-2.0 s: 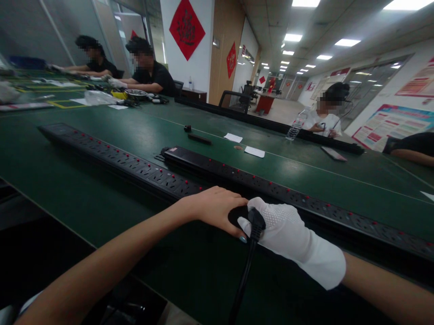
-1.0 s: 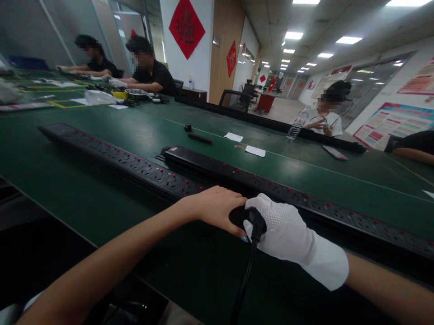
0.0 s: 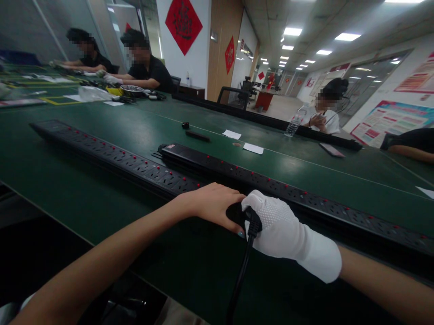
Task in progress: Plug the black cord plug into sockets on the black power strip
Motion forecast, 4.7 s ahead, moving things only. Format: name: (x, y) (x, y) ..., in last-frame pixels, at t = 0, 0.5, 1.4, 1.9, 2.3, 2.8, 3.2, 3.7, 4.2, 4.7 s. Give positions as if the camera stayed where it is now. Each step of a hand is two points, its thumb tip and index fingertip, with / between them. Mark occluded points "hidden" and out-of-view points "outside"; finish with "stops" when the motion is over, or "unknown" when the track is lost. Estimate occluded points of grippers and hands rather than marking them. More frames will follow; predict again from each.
black cord plug: (253, 219) (253, 219) (252, 221) (253, 222) (258, 224) (289, 234) (276, 212) (266, 215) (266, 225) (265, 221)
left hand: (243, 232)/(246, 205) (242, 232)/(245, 205) (242, 228)/(246, 206) (241, 229)/(245, 205) (242, 232)/(249, 203) (257, 241)/(267, 208) (250, 242)/(264, 210) (248, 233)/(257, 210) (246, 229)/(259, 210) (247, 229)/(257, 209)
right hand: (248, 227)/(248, 211) (247, 228)/(247, 211) (251, 227)/(246, 213) (243, 215)/(244, 209) (248, 217)/(247, 213) (276, 229)/(280, 226) (268, 198)/(271, 205) (252, 212)/(258, 207) (260, 225)/(261, 218) (261, 222)/(258, 214)

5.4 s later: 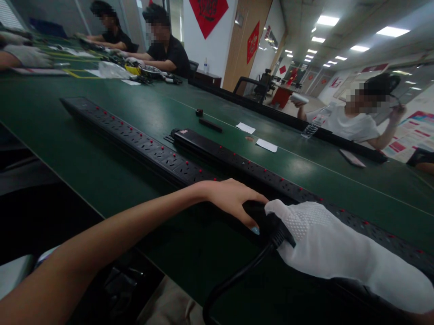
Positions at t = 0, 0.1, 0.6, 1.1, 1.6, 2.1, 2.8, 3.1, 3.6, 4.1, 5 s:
right hand: (278, 230)/(270, 217) (271, 231)/(268, 219) (273, 228)/(274, 219) (268, 229)/(271, 219) (269, 228)/(266, 216) (265, 240)/(272, 212) (271, 222)/(271, 215) (273, 234)/(264, 223) (260, 225)/(270, 213) stops

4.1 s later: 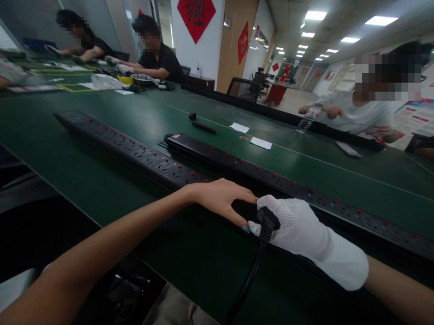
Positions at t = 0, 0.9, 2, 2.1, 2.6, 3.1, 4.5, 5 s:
black cord plug: (268, 220) (267, 221) (267, 220) (267, 221) (267, 222) (284, 197) (244, 210) (246, 209)
left hand: (248, 228)/(263, 207) (247, 228)/(262, 208) (248, 228)/(265, 204) (247, 227)/(265, 204) (248, 229)/(265, 205) (239, 230)/(256, 197) (231, 225)/(243, 199) (231, 223)/(243, 200)
right hand: (253, 224)/(262, 212) (252, 223)/(262, 212) (253, 222)/(261, 210) (254, 221)/(261, 211) (254, 222)/(261, 211) (279, 181)/(273, 191) (235, 207)/(239, 201) (232, 206)/(241, 200)

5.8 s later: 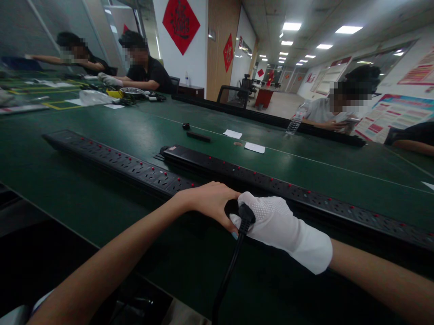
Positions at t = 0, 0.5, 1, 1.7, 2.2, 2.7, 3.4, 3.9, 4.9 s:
black cord plug: (246, 216) (246, 216) (247, 216) (247, 216) (246, 216) (245, 216) (239, 215) (243, 215) (300, 246)
left hand: (235, 231)/(243, 209) (235, 231)/(246, 208) (235, 231)/(245, 207) (233, 232)/(244, 206) (235, 231)/(237, 205) (231, 233)/(243, 205) (231, 235)/(248, 208) (231, 234)/(248, 209) (276, 272)/(264, 222)
right hand: (236, 214)/(243, 208) (237, 216)/(242, 207) (237, 218)/(241, 206) (236, 223)/(244, 208) unknown

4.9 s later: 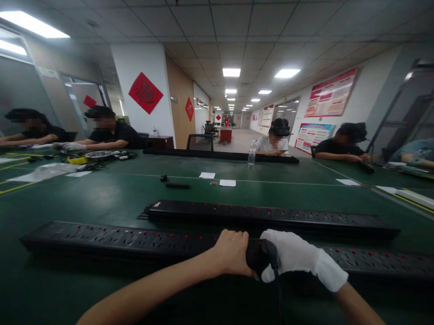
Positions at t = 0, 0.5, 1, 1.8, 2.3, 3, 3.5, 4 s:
black cord plug: (268, 252) (275, 238) (248, 236) (255, 248) (252, 254) stops
left hand: (260, 280)/(245, 245) (258, 271)/(250, 239) (255, 269)/(242, 245) (254, 267)/(245, 245) (251, 270)/(247, 243) stops
right hand: (267, 275)/(263, 246) (268, 232)/(268, 241) (240, 231)/(246, 231) (245, 241)/(249, 242) (247, 256)/(248, 245) (247, 255)/(249, 247) (244, 252)/(249, 245) (243, 252)/(250, 245)

